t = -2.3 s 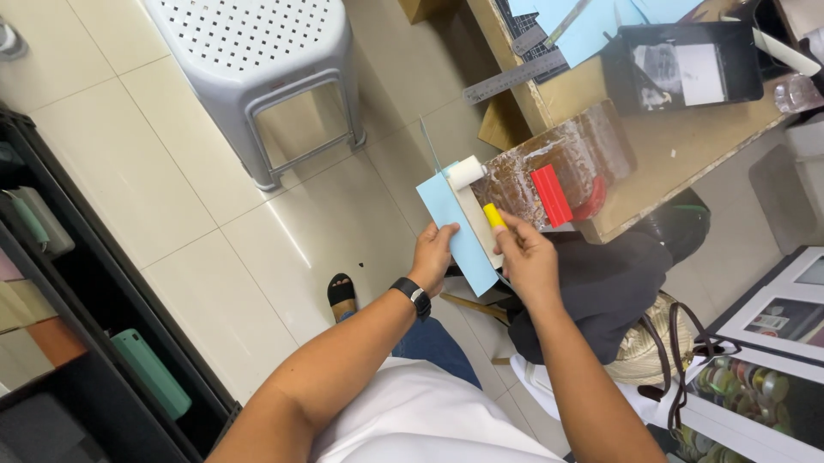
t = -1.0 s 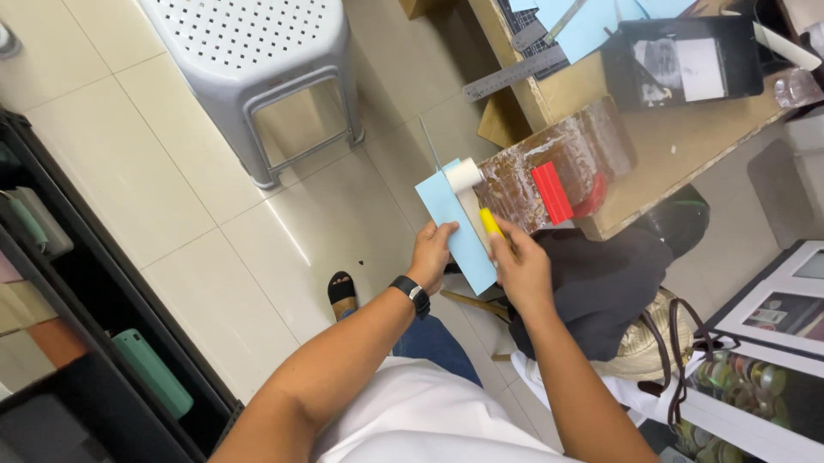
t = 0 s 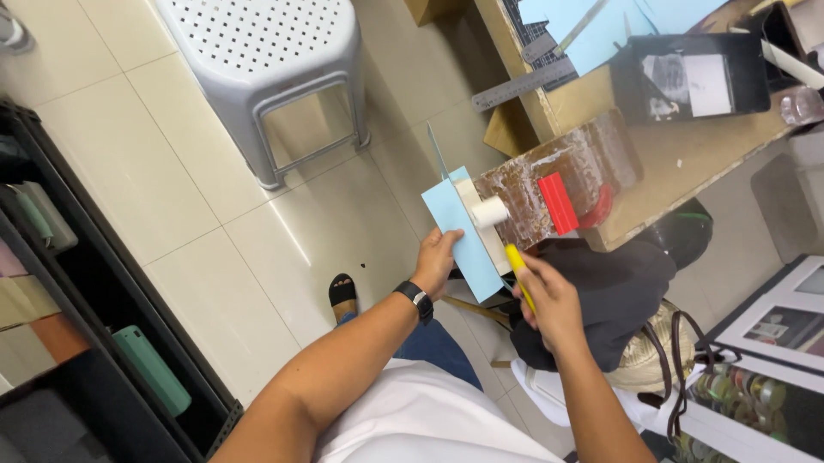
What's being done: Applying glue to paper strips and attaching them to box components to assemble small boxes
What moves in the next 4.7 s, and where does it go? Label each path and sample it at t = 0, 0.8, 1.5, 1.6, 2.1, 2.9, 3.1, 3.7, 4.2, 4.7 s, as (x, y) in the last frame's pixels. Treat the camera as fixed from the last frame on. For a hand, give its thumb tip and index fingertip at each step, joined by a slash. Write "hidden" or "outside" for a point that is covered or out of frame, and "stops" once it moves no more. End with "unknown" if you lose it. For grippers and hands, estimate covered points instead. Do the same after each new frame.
small glue roller with yellow handle: (507, 243) (502, 229) (525, 273) (533, 286) (541, 297) (554, 293) (562, 297) (747, 84) (782, 8) (782, 8)
red plastic scraper: (558, 203) (558, 203) (558, 203) (558, 203) (558, 203) (558, 203) (558, 203) (558, 203) (557, 191) (498, 294)
cardboard box part with light blue paper: (469, 235) (467, 234) (466, 234) (466, 236) (466, 238) (468, 234) (465, 235) (481, 225) (511, 209) (501, 178)
left hand: (460, 229)/(462, 227) (460, 231)/(461, 232) (459, 228)/(461, 229) (459, 229)/(461, 230) (458, 229)/(458, 229) (458, 226)/(458, 227) (457, 228)/(457, 227) (483, 226)/(468, 213) (513, 213)/(496, 204) (507, 221)/(528, 217)
right hand: (518, 265)/(517, 251) (512, 256)/(510, 240) (531, 302)/(527, 284) (536, 310)/(532, 292) (543, 320)/(539, 302) (554, 327)/(549, 309) (560, 333)/(558, 316) (692, 144)/(714, 127) (585, 163)/(604, 154) (552, 222)/(533, 225)

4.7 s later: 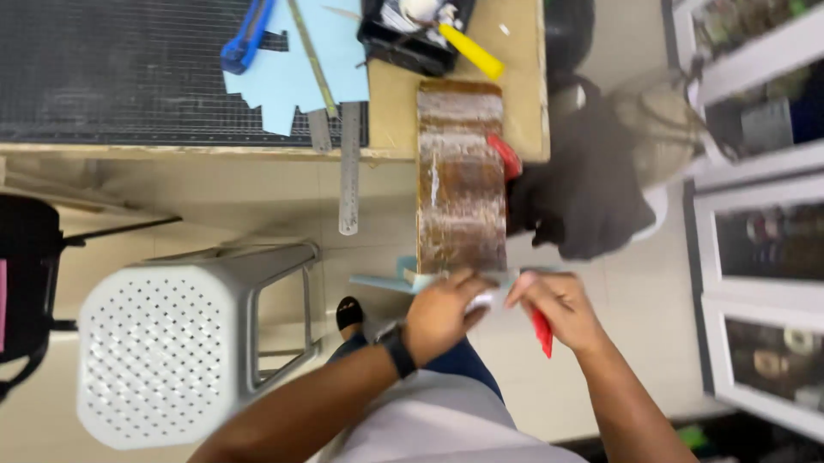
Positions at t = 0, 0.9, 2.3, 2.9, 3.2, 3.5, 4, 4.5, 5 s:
red plastic scraper: (541, 328) (475, 323) (527, 281) (538, 278) (515, 276) (506, 277) (526, 284) (468, 277) (536, 274)
cardboard box part with light blue paper: (444, 286) (478, 272) (469, 271) stops
left hand: (487, 309)/(494, 285) (473, 270)/(469, 260) (442, 291)/(470, 260) (442, 289)/(467, 258) (442, 290)/(468, 259) (442, 291)/(467, 259) (447, 296)/(462, 253) stops
right hand: (513, 280)/(505, 293) (489, 282)/(464, 291) (519, 299)/(542, 283) (535, 301)/(547, 281) (515, 300)/(527, 277) (507, 300)/(517, 281) (508, 292)/(509, 301) (484, 307)/(485, 279) (522, 302)/(535, 277)

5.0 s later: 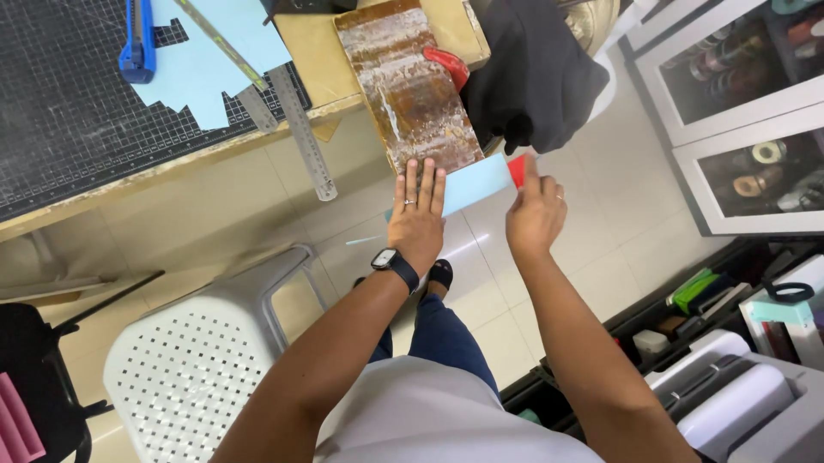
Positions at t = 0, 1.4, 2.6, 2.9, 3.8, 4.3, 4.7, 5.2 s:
red plastic scraper: (520, 171) (500, 188) (415, 204) (417, 206) (508, 173) (462, 197) (457, 199) (517, 168)
left hand: (446, 221)/(442, 171) (419, 236)/(374, 179) (409, 220)/(375, 175) (406, 220)/(374, 179) (428, 232)/(372, 167) (438, 227)/(432, 176) (446, 217)/(439, 167) (444, 217)/(446, 173)
right hand: (517, 197)/(520, 167) (493, 208)/(493, 180) (432, 205)/(419, 203) (433, 206)/(421, 205) (503, 193)/(505, 165) (482, 207)/(475, 185) (475, 215)/(464, 188) (512, 201)/(509, 185)

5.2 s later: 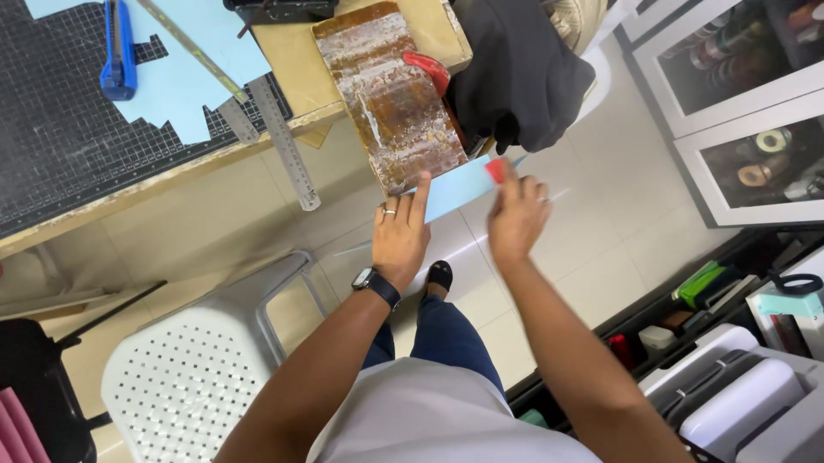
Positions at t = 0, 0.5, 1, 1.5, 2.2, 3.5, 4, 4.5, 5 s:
red plastic scraper: (498, 171) (503, 175) (481, 184) (472, 180) (421, 203) (401, 213) (404, 214) (400, 228) (429, 199)
left hand: (425, 223)/(422, 181) (434, 226)/(438, 202) (456, 213)/(451, 197) (441, 221)/(432, 206) (440, 226)/(417, 214) (430, 235)/(350, 209) stops
right hand: (496, 205)/(491, 188) (508, 188)/(501, 173) (489, 187)/(481, 181) (483, 181)/(470, 173) (432, 205)/(417, 196) (416, 212)/(403, 204) (422, 216)/(410, 215) (421, 222)/(407, 223) (447, 205)/(431, 190)

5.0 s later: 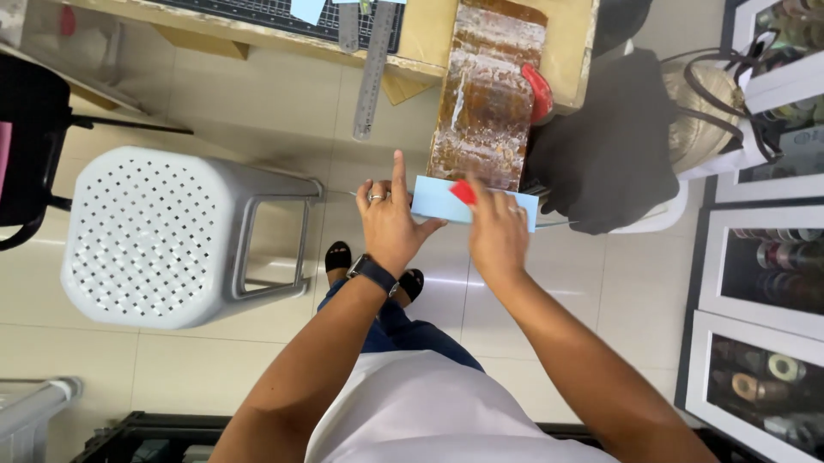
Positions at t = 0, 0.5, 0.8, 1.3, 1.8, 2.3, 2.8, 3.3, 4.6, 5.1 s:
red plastic scraper: (465, 193) (514, 209) (474, 198) (533, 214) (445, 197) (497, 209) (512, 219) (513, 203) (484, 174) (494, 207)
left hand: (442, 224)/(395, 154) (430, 218)/(407, 142) (431, 217)/(414, 132) (425, 219)/(415, 134) (416, 219)/(408, 136) (415, 217)/(409, 136) (475, 230)/(485, 213) (481, 223)/(483, 207) (442, 227)/(411, 144) (430, 227)/(400, 143)
right hand: (477, 209)/(472, 186) (504, 226)/(519, 199) (478, 221)/(489, 195) (514, 233)/(524, 216) (456, 222)/(461, 198) (499, 228)/(500, 203) (519, 231)/(515, 220) (524, 214)/(516, 203) (490, 189)/(493, 169) (484, 225)/(501, 195)

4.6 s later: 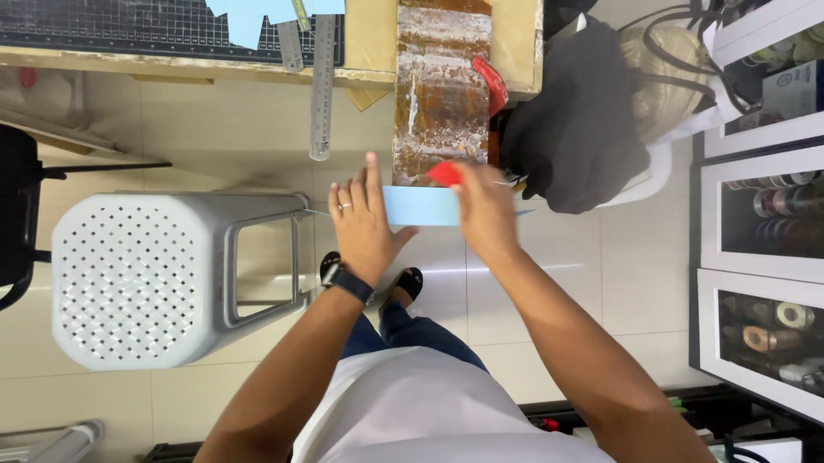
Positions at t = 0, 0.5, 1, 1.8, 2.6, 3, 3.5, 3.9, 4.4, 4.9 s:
red plastic scraper: (447, 175) (462, 207) (402, 202) (469, 209) (471, 211) (452, 211) (393, 216) (391, 199) (402, 205) (495, 211)
left hand: (414, 233)/(365, 158) (402, 235)/(359, 156) (382, 233)/(364, 154) (386, 217)/(366, 160) (376, 197)/(366, 167) (378, 203)/(366, 167) (385, 213)/(374, 165) (381, 207)/(371, 164) (383, 228)/(366, 165) (387, 234)/(367, 165)
right hand: (455, 190)/(455, 169) (456, 225)/(467, 194) (415, 224)/(422, 190) (466, 230)/(477, 199) (457, 229)/(470, 198) (437, 231)/(444, 202) (406, 219)/(401, 211) (407, 206)/(401, 198) (422, 235)/(427, 198) (481, 230)/(493, 207)

